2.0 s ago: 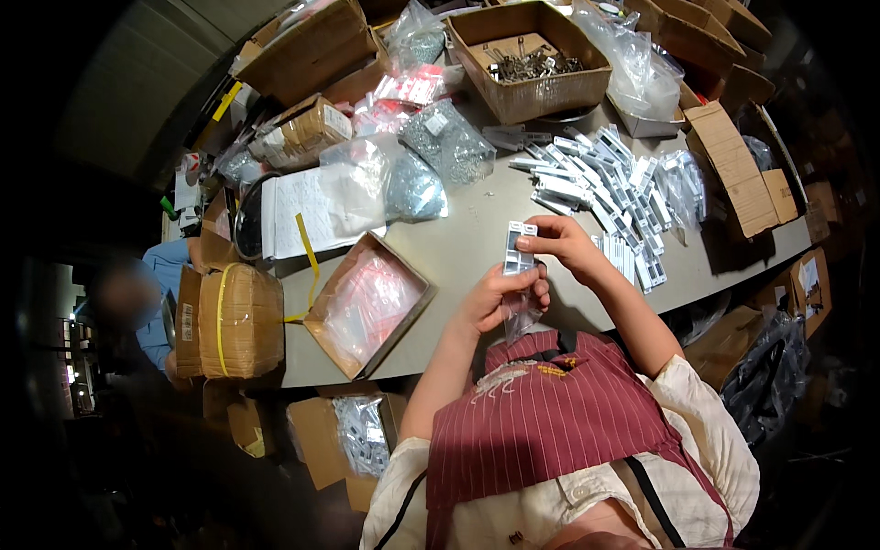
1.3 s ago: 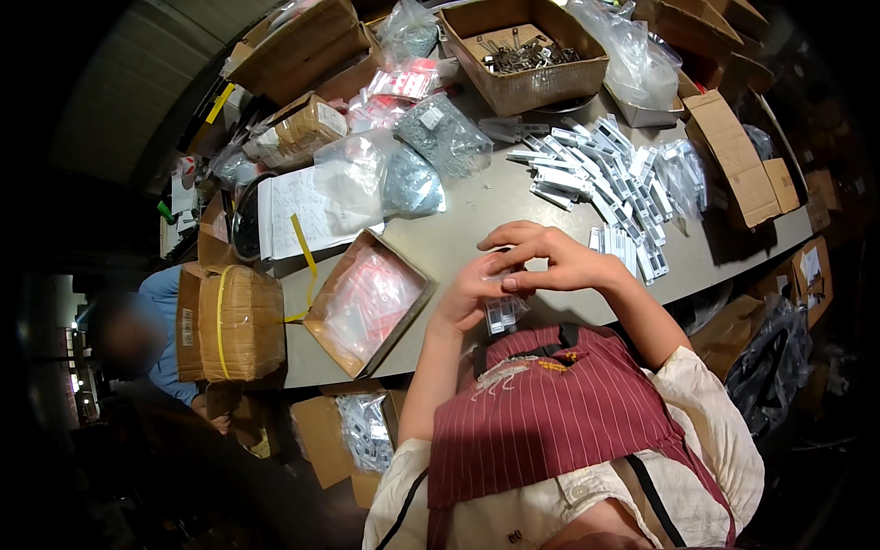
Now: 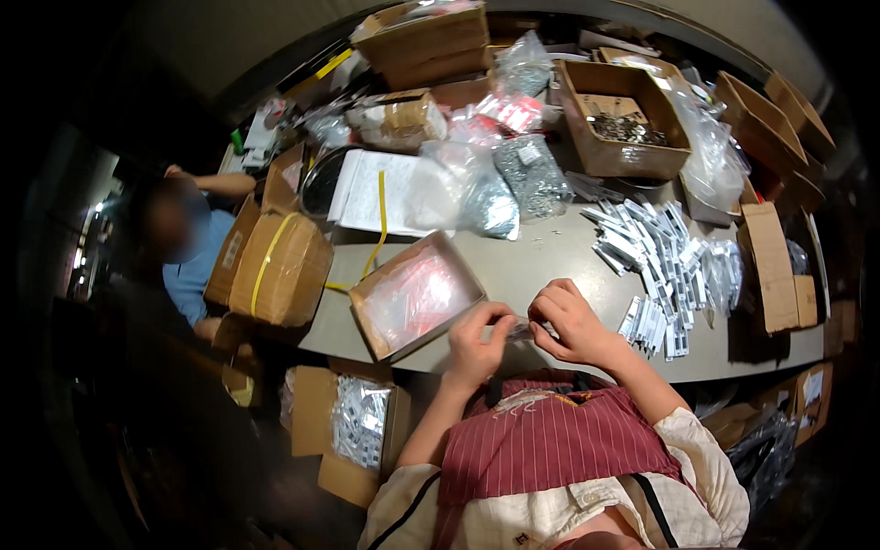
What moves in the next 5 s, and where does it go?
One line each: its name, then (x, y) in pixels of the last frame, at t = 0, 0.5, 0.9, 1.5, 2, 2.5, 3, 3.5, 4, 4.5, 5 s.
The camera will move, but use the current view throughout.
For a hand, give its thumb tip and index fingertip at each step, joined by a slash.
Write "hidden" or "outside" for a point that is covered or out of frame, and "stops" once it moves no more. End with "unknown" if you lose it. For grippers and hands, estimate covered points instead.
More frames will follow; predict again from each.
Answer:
small clear zip bag: (520, 331) (359, 389) hidden hidden hidden hidden hidden hidden hidden hidden hidden
pair of white window latches: (518, 334) (364, 399) hidden hidden hidden hidden hidden hidden hidden hidden hidden
small clear zip bag: hidden hidden (457, 291) (507, 307) (536, 294) (552, 315) (552, 303) (556, 305) (564, 314) (552, 312) (567, 331)
left hand: (506, 316)/(504, 313) (348, 386)/(348, 385) (374, 371)/(374, 364) (488, 297)/(468, 272) (479, 318)/(474, 301) (529, 327)/(529, 294) (546, 308)/(542, 300) (548, 308)/(543, 299) (431, 330)/(429, 322) (371, 377)/(363, 377) (374, 382)/(364, 380)
right hand: (535, 327)/(538, 317) (440, 292)/(444, 281) (450, 279)/(449, 273) (504, 291)/(508, 278) (556, 293)/(548, 264) (559, 308)/(546, 265) (554, 315)/(545, 270) (558, 293)/(557, 277) (563, 293)/(562, 278) (561, 297)/(561, 285) (575, 305)/(576, 291)

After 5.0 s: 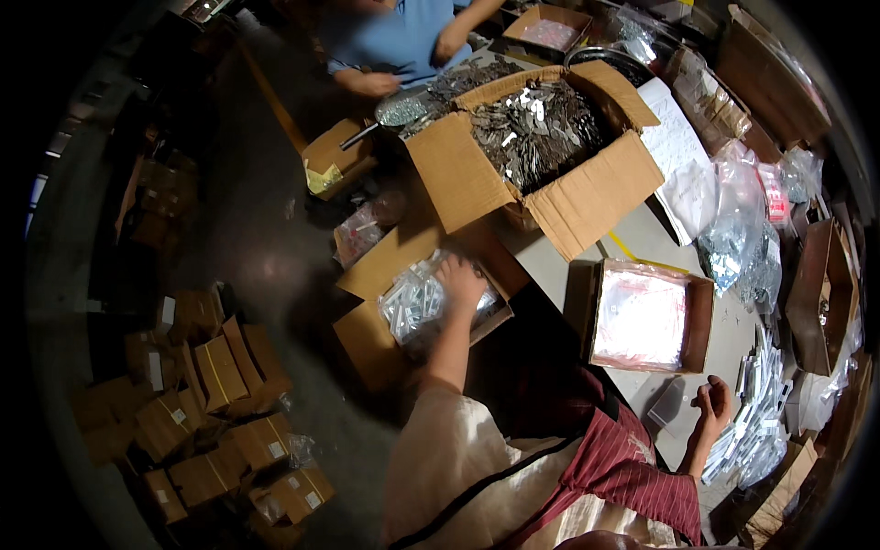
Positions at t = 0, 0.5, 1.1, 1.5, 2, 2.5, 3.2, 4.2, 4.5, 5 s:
small clear zip bag: (679, 397) (679, 385) (685, 370) (695, 370) (688, 340) (698, 386) (715, 396) (694, 409) (689, 408) (696, 402)
left hand: (477, 273)/(468, 263) (474, 275)/(473, 271) (404, 103)/(408, 98) (470, 75)/(472, 71) (690, 348)/(708, 317) (696, 377)/(699, 373) (713, 394)/(725, 375) (706, 397)/(711, 392) (707, 393)/(702, 381) (696, 394)/(723, 373)
right hand: (704, 388)/(711, 378) (705, 376)/(712, 366) (707, 361)/(714, 352) (720, 371)/(727, 365) (685, 353)/(695, 336) (692, 391)/(705, 369) (714, 405)/(723, 397) (703, 407)/(710, 390) (717, 411)/(736, 392) (685, 428)/(696, 394)

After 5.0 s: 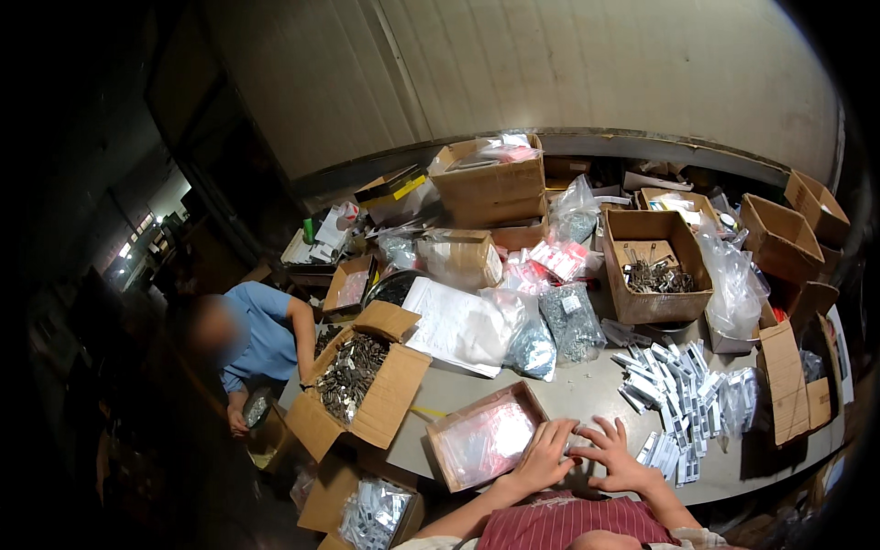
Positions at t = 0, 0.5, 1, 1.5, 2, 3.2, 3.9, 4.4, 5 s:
small clear zip bag: (576, 461) (586, 461) (577, 452) (562, 442) (566, 432) (554, 449) (554, 450) (547, 450) (571, 456)
single white window latch: hidden hidden hidden hidden hidden (632, 398) (634, 401) (615, 467) (615, 467)
left hand: (573, 455)/(576, 426) (580, 459)/(587, 444) (576, 467)/(570, 452) (572, 454)/(567, 442) (578, 440)/(574, 433) (569, 448)/(561, 441) (567, 448)/(561, 441) (560, 447)/(556, 440) (584, 457)/(578, 451)
right hand: (589, 481)/(572, 456) (586, 493)/(573, 473) (585, 435)/(578, 424) (587, 369)/(582, 354) (573, 380)/(573, 358) (650, 400)/(653, 382) (647, 414)/(656, 406) (637, 454)/(655, 444) (660, 448)/(662, 435)

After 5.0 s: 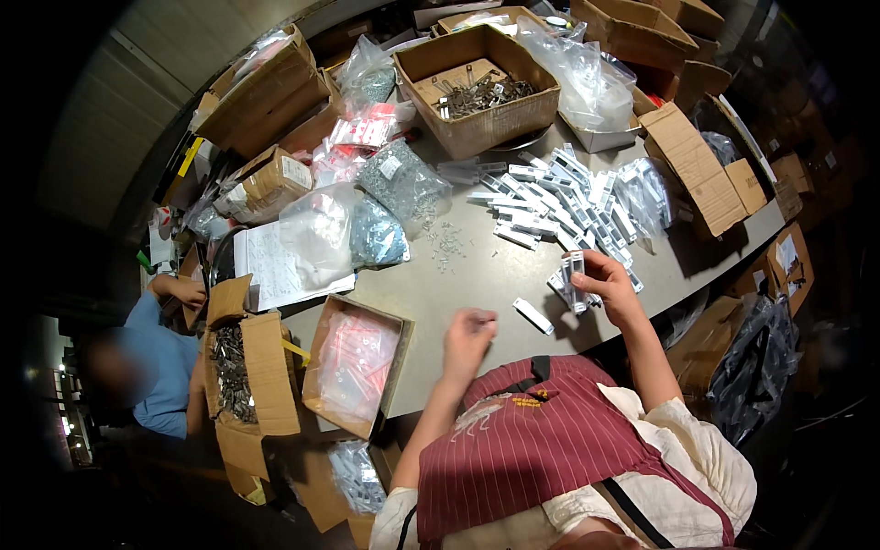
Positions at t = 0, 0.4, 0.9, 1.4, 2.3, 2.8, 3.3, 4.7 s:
small clear zip bag: (478, 327) (503, 326) (494, 334) (491, 336) (492, 340) stops
pair of white window latches: (575, 282) (531, 310) (529, 323) (524, 321) (523, 324) (523, 326) (521, 327) (518, 333)
left hand: (493, 322)/(482, 318) (529, 326)/(515, 319) (520, 330)/(508, 322) (517, 332)/(506, 327) (517, 337)/(503, 331) (518, 339)/(505, 334) (518, 340)/(505, 337) (519, 346)/(505, 341)
right hand: (573, 279)/(569, 262) (538, 303)/(532, 285) (533, 310)/(525, 300) (529, 304)/(523, 301) (527, 310)/(520, 305) (525, 315)/(519, 309) (522, 317)/(515, 310) (516, 321)/(511, 318)

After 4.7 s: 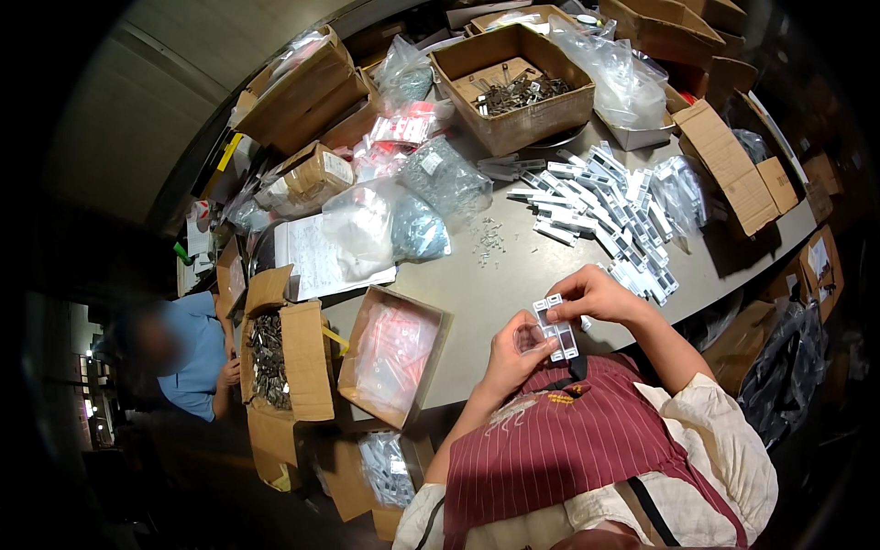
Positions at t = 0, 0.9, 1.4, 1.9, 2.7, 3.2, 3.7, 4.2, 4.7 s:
small clear zip bag: (531, 340) (536, 349) (530, 363) (492, 347) (488, 345) (491, 351) (486, 351) (491, 339) (513, 320)
pair of white window latches: (555, 327) (536, 315) (524, 337) (494, 346) (488, 344) (490, 350) (488, 353) (491, 338) (515, 320)
pinch of small screws: hidden hidden hidden hidden (509, 259) (511, 246) (539, 252) (522, 267) (497, 310)
left hand: (555, 341)/(542, 335) (555, 338)/(557, 324) (539, 342)/(545, 335) (509, 336)/(501, 331) (511, 338)/(500, 335) (501, 338)/(497, 337) (492, 335)/(489, 335) (510, 334)/(502, 322) (532, 326)/(530, 311)
right hand: (554, 315)/(549, 312) (543, 307)/(534, 295) (529, 312)/(517, 307) (521, 258)/(514, 236) (519, 272)/(515, 263) (519, 252)/(517, 245) (544, 223)/(519, 238) (536, 232)/(503, 256) (499, 274)/(486, 309)

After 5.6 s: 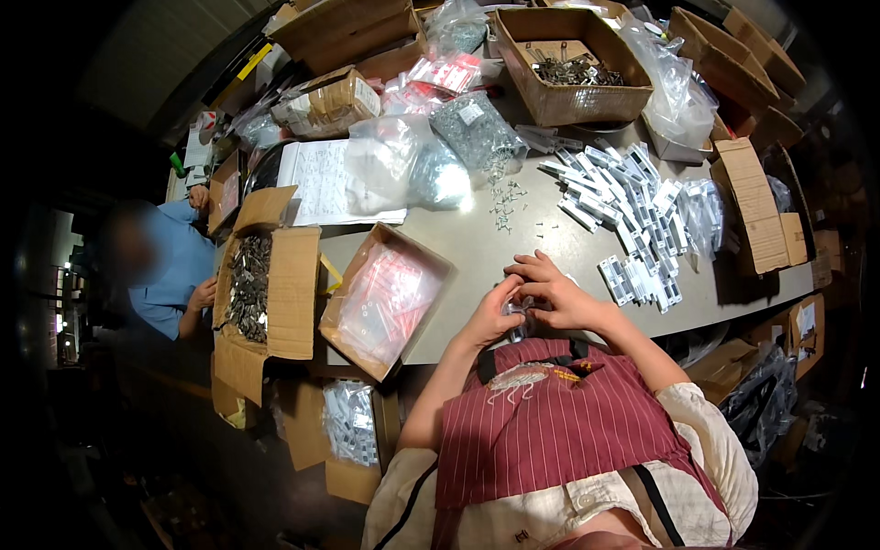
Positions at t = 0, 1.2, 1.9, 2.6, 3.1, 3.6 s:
left hand: (523, 319)/(533, 283) (504, 297)/(505, 296) (498, 294)/(500, 292) (502, 297)/(504, 296) stops
right hand: (534, 314)/(519, 300) (530, 313)/(529, 293) (530, 295)/(529, 288) (531, 299)/(533, 290) (527, 307)/(525, 292) (515, 307)/(518, 296)

